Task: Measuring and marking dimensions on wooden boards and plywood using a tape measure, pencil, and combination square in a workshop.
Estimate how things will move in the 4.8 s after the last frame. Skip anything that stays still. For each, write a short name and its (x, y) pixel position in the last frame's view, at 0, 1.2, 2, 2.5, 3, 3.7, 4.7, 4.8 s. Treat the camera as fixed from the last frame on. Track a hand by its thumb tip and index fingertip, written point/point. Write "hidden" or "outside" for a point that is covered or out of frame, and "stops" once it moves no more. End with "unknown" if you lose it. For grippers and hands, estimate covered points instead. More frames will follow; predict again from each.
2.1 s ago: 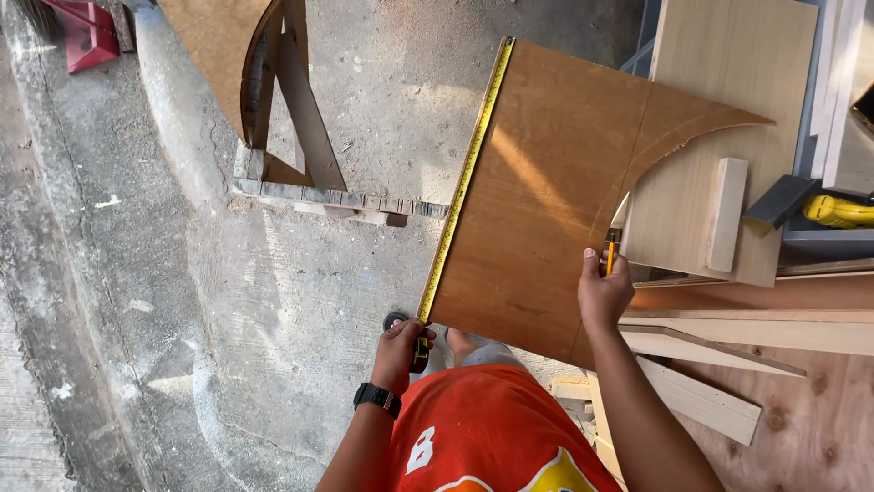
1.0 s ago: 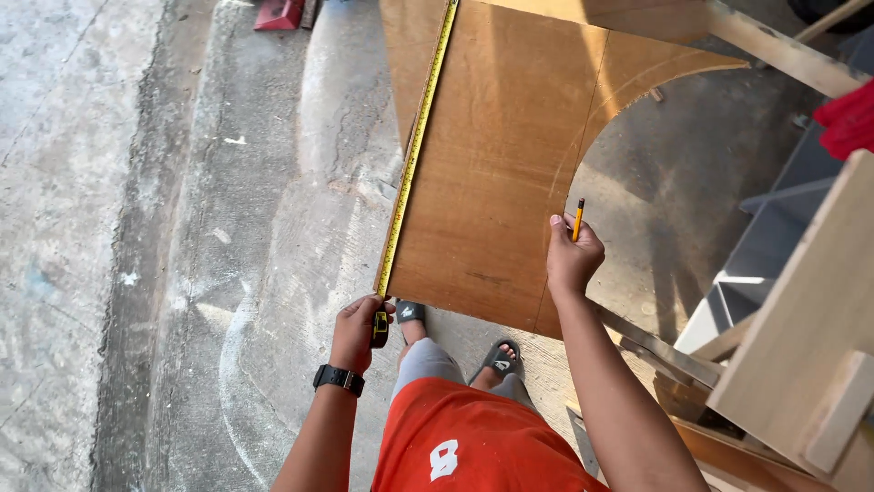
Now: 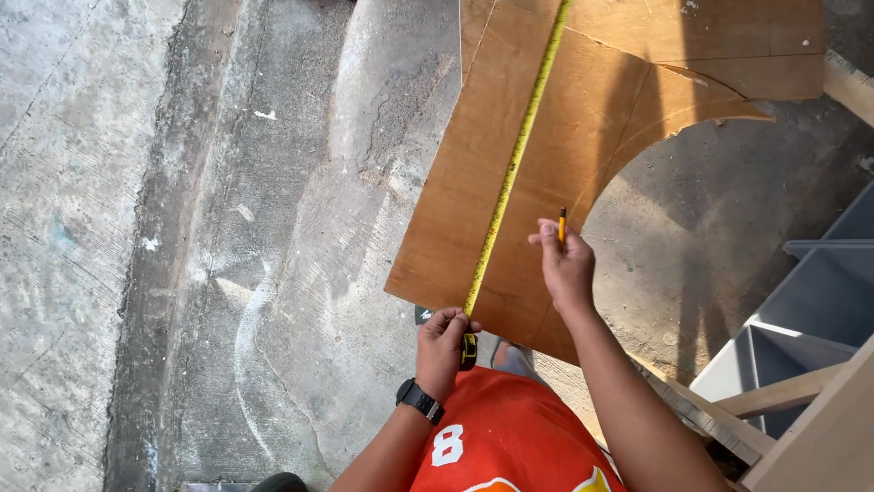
yellow and black tape measure: (467, 351) (530, 385) (531, 383) (532, 377) (538, 376) (556, 384) (533, 370) (534, 371)
yellow pencil: (561, 228) (582, 239) (589, 243) (628, 258) (627, 269) (617, 276) (575, 324) (574, 325)
left hand: (462, 314)/(466, 316) (529, 352)/(532, 352) (529, 351)/(532, 350) (529, 347)/(533, 347) (536, 348)/(540, 346) (550, 355)/(553, 355) (531, 347)/(537, 343) (531, 346)/(537, 342)
right hand: (549, 226)/(541, 223) (570, 241)/(577, 236) (570, 245)/(577, 242) (610, 254)/(590, 258) (608, 266)/(586, 271) (601, 272)/(583, 278) (550, 329)/(542, 321) (549, 332)/(541, 323)

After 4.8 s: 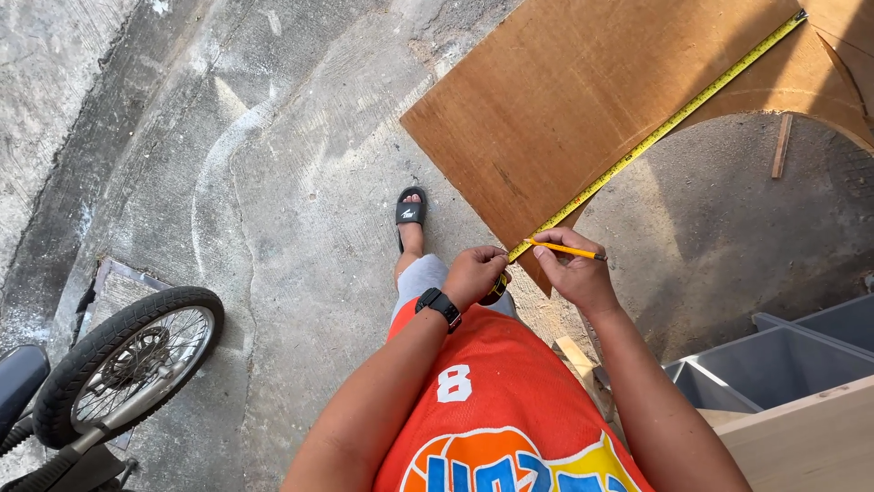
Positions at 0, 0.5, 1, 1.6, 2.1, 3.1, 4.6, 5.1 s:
yellow pencil: (567, 250) (540, 245) (537, 240) (536, 240) (537, 241) (534, 239) (539, 247) (536, 248)
right hand: (539, 247)/(536, 235) (521, 255)/(519, 246) stops

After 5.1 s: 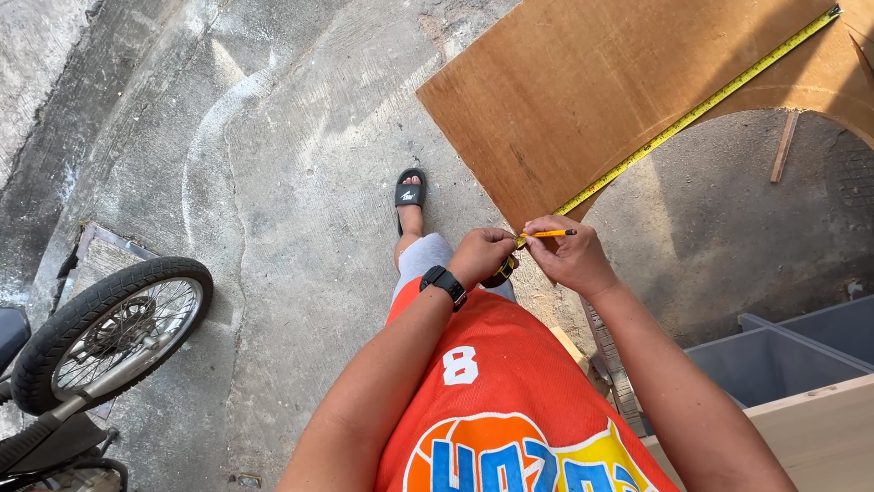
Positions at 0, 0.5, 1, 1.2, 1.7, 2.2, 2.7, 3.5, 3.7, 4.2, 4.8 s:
yellow and black tape measure: (504, 269) (503, 272) (513, 293) (531, 297) (523, 289) (561, 269) (585, 388) outside outside outside outside
yellow pencil: (548, 234) (602, 222) (649, 248) (657, 248) (854, 332) (600, 326) (580, 406) outside outside (682, 417) (525, 200)
short pale wood block: hidden hidden outside outside outside outside outside outside (722, 455) (630, 299) (491, 157)
left hand: (519, 252)/(525, 250) (519, 252)/(524, 251) (529, 264)/(536, 266) (551, 264)/(560, 271) (572, 273)/(570, 285) (633, 252)/(618, 263) (648, 399)/(627, 385) (679, 468)/(683, 484) (661, 414)/(690, 416) (582, 286)/(604, 272) (422, 59)/(441, 48)
right hand: (530, 238)/(527, 235) (574, 207)/(578, 205) (638, 229)/(631, 221) (659, 219)/(654, 211) (870, 304)/(852, 288) (609, 294)/(597, 292) (585, 385)/(606, 388) outside outside (685, 398)/(705, 393) (495, 207)/(515, 180)

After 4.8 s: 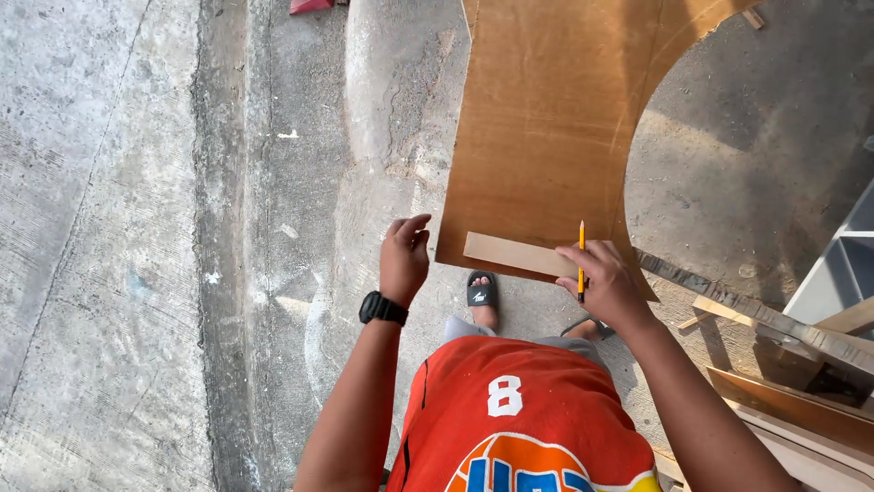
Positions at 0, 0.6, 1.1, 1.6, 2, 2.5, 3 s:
yellow pencil: (580, 262) (686, 307) outside outside outside outside outside
short pale wood block: (530, 257) (645, 253) outside outside outside outside hidden
left hand: (430, 236)/(437, 219) (496, 233)/(496, 220) (749, 319)/(750, 314) (865, 360)/(863, 360) (804, 393)/(806, 391) (703, 486)/(697, 476) outside
right hand: (563, 285)/(560, 256) (651, 304)/(671, 283) outside outside outside outside outside

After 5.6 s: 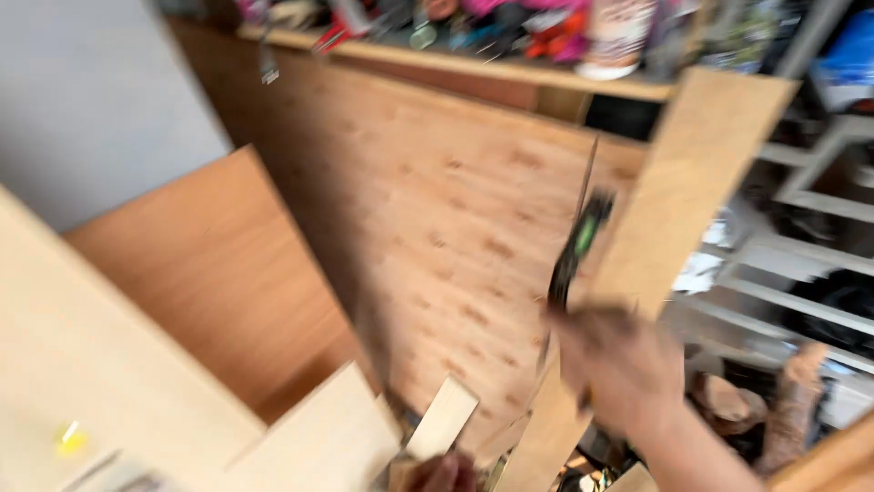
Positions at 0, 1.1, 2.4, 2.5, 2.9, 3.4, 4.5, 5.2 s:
combination square: (579, 246) outside outside outside outside outside outside (473, 482)
left hand: (452, 455)/(474, 470) outside outside outside outside outside outside (398, 417)/(406, 422)
right hand: (602, 387)/(551, 312) outside outside outside outside outside outside outside

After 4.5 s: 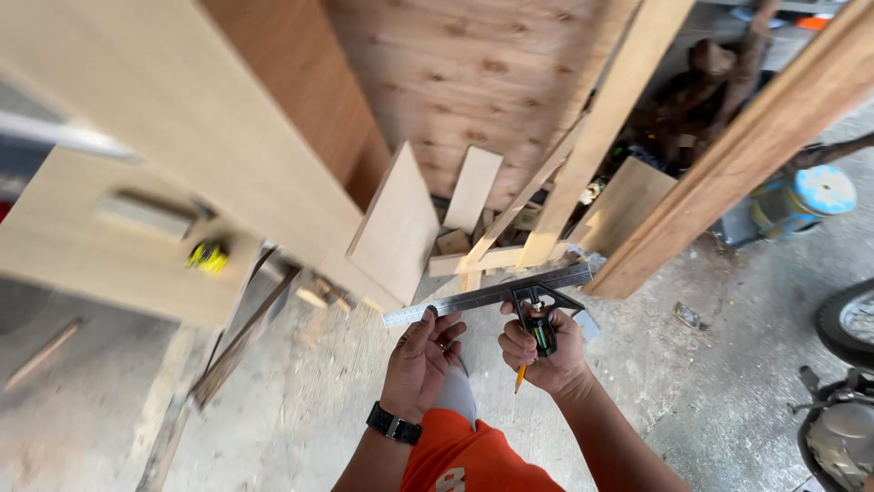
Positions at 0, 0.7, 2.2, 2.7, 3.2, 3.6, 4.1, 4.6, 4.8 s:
yellow pencil: (520, 374) (667, 160) outside outside outside (692, 23) (674, 103) (585, 104) (551, 177)
combination square: (519, 294) (654, 93) outside outside outside hidden hidden hidden hidden
long plywood plank: (604, 109) (604, 109) (604, 109) (604, 109) (604, 109) outside outside (496, 60) (385, 227)
left hand: (428, 314)/(435, 316) (566, 80)/(571, 85) outside unknown
right hand: (536, 318)/(506, 312) (686, 124)/(654, 108) outside outside outside (680, 8)/(676, 33) (696, 58)/(682, 80) (555, 101)/(560, 109) (527, 194)/(536, 200)

